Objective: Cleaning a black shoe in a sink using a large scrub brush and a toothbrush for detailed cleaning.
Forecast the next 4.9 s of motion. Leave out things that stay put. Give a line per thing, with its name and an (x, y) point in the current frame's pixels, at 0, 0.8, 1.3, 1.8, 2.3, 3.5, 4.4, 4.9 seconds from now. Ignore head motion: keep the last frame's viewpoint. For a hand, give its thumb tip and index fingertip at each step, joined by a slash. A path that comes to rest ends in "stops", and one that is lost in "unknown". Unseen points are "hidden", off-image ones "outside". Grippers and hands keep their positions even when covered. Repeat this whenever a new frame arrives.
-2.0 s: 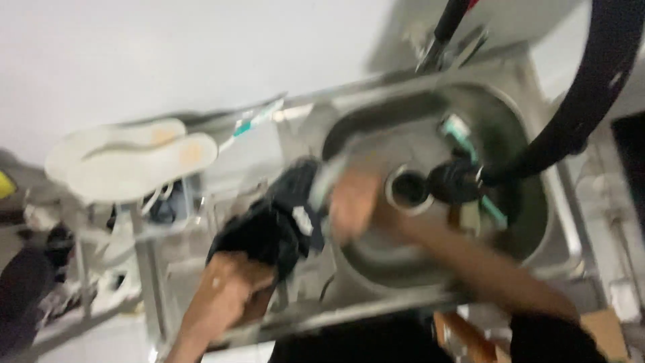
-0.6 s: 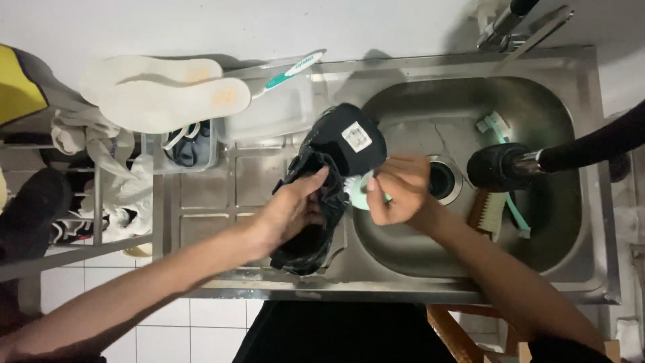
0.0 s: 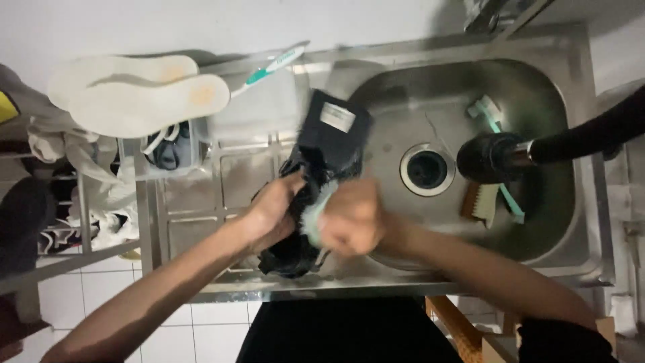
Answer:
black shoe: (314, 197) (303, 193) (310, 185) (309, 182) (318, 189) (310, 187) (312, 181) (327, 176)
mint scrub brush with loop handle: (319, 215) (319, 197) (320, 204) (344, 163) (376, 128) (325, 195) (325, 199) (326, 210)
left hand: (310, 182)/(323, 182) (331, 167)/(337, 166) (326, 168)/(331, 168) (332, 163)/(336, 162) (335, 161)/(356, 161) (315, 167)/(333, 174) (305, 150)/(327, 144) (329, 171)/(341, 155)
right hand: (328, 214)/(348, 232) (341, 173)/(353, 200) (367, 133)/(371, 152) (344, 164)/(349, 187) (335, 129)/(332, 143) (339, 193)/(349, 207) (333, 184)/(350, 202) (340, 199)/(353, 201)

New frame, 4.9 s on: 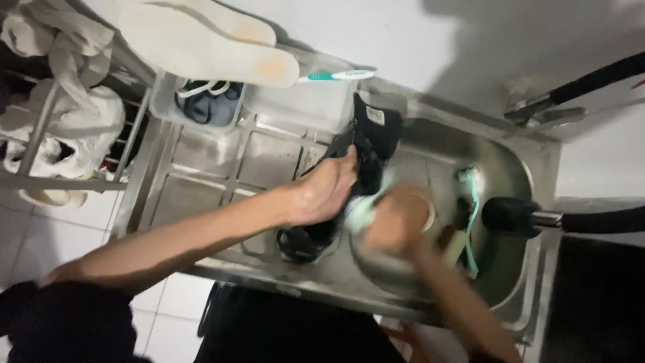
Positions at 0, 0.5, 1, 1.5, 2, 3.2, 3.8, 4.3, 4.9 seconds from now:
black shoe: (341, 184) (346, 175) (337, 184) (369, 211) (353, 225) (368, 246) (366, 219) (384, 214) (391, 203)
mint scrub brush with loop handle: (361, 214) (378, 205) (389, 189) (454, 151) (441, 144) (447, 150) (539, 185) (460, 244) (450, 214)
chrome faucet lever: (560, 117) (560, 117) (560, 117) (560, 117) (560, 117) (560, 117) (578, 135) (552, 137) (552, 137)
left hand: (347, 180)/(358, 170) (348, 152)/(360, 143) (360, 148)/(360, 146) (380, 229)/(363, 184) (432, 185)/(412, 136) (376, 257)/(369, 225) (363, 218)/(362, 200) (385, 216)/(377, 195) (391, 212)/(382, 189)
right hand: (381, 209)/(385, 214) (388, 188)/(390, 199) (395, 195)/(402, 200) (480, 139)/(468, 140) (464, 133)/(460, 147) (473, 121)/(472, 118) (573, 156)/(617, 125) (480, 215)/(481, 223) (464, 192)/(469, 202)

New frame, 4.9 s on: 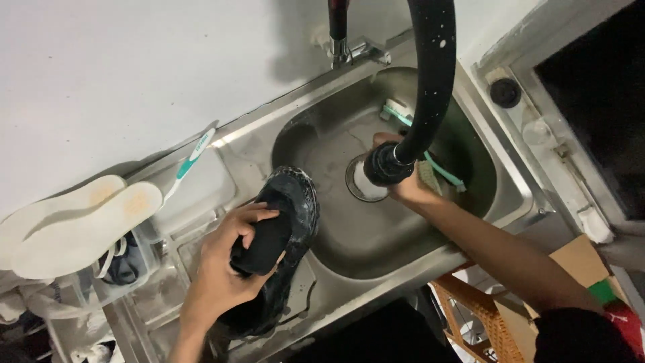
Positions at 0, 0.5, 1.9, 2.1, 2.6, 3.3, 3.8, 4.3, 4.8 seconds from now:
mint scrub brush with loop handle: (371, 179) (366, 181) (366, 172) (374, 176) (363, 175) (383, 184) (373, 178) (380, 168) (369, 182)
right hand: (367, 152)/(375, 157) (367, 154)/(382, 162) (363, 157)/(357, 143) (379, 157)/(360, 152) (370, 181)/(368, 158) (418, 165)/(406, 167) (402, 130)/(382, 149) (410, 133)/(395, 140) (375, 168)/(379, 168)

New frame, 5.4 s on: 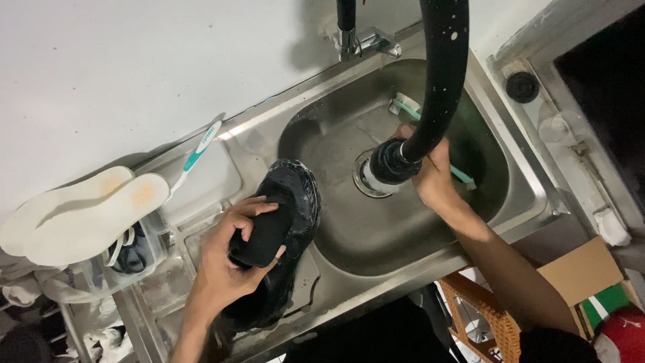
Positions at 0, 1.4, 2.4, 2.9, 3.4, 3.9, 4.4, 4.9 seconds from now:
mint scrub brush with loop handle: (378, 175) (374, 166) (379, 174) (391, 148) (373, 161) (368, 177) (368, 186) (361, 167)
right hand: (402, 135)/(399, 157) (399, 149)/(393, 137) (407, 139)/(400, 137) (435, 131)/(418, 139) (389, 162)/(381, 142) (360, 195)/(354, 154) (364, 192)/(348, 170) (345, 173)/(345, 157)

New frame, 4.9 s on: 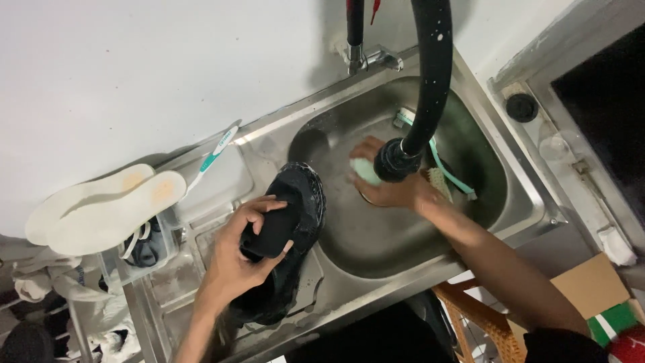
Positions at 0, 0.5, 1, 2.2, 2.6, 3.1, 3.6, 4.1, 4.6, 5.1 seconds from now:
black shoe: (278, 242) (275, 239) (272, 244) (267, 244) (267, 244) (267, 245) (267, 247) (260, 251) (266, 249) (282, 231)
mint scrub brush with loop handle: (366, 169) (367, 177) (382, 170) (368, 154) (372, 151) (373, 145) (369, 188) (412, 111) (394, 85) (421, 130)
chrome faucet lever: (390, 61) (390, 61) (390, 61) (390, 61) (390, 61) (390, 61) (390, 61) (390, 61) (388, 44) (381, 44)
left hand: (288, 242)/(258, 237) (285, 241)/(256, 238) (284, 242)/(254, 239) (280, 244)/(252, 240) (279, 245)/(252, 241) (281, 245)/(251, 240) (279, 245)/(249, 243) (275, 249)/(247, 244) (281, 244)/(247, 240) (287, 234)/(257, 228)
right hand: (351, 175)/(351, 160) (364, 156)/(349, 156) (373, 159)/(362, 139) (345, 170)/(357, 132) (346, 170)/(352, 131) (345, 177)/(345, 139) (360, 189)/(348, 157) (404, 131)/(399, 86) (382, 93)/(391, 59) (420, 138)/(428, 141)

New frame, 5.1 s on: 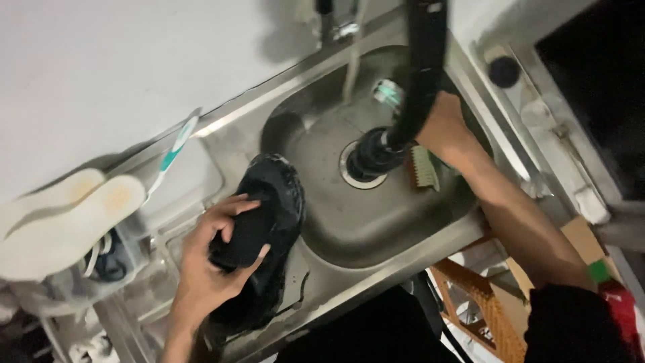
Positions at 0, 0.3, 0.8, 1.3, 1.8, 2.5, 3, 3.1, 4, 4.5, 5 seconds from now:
black shoe: (257, 242) (258, 241) (261, 244) (257, 249) (270, 234) (266, 224) (268, 222) (268, 223) (271, 226) (259, 247) (262, 247)
mint scrub brush with loop handle: (398, 116) (414, 134) (433, 156) (436, 133) stops
lime green and white toothbrush: hidden hidden hidden hidden hidden hidden (405, 62) (411, 59) (384, 77) (356, 74) (355, 62)
long-handled teal brush: (395, 103) (395, 103) (395, 103) (395, 103) (408, 122) (397, 123) (403, 135) stops
chrome faucet lever: (353, 15) (353, 15) (353, 15) (353, 15) (353, 15) (353, 15) (353, 15) (353, 15) (353, 15) (362, 15) (365, 30)
left hand: (263, 245)/(227, 243) (265, 245)/(230, 243) (267, 248)/(231, 245) (266, 248)/(232, 247) (269, 242)/(235, 244) (269, 244)/(241, 229) (271, 241)/(241, 234) (271, 242)/(240, 235) (270, 238)/(235, 240) (265, 248)/(231, 245) (265, 247)/(230, 246)
right hand: (402, 117)/(410, 119) (425, 112)/(427, 126) (418, 120)/(429, 128) (420, 108)/(418, 119) (427, 112)/(424, 121) (415, 118)/(407, 118) (401, 70)/(404, 50) (403, 67)/(400, 54) (373, 95)/(363, 81) (387, 51)/(380, 22) (352, 164)/(346, 171)

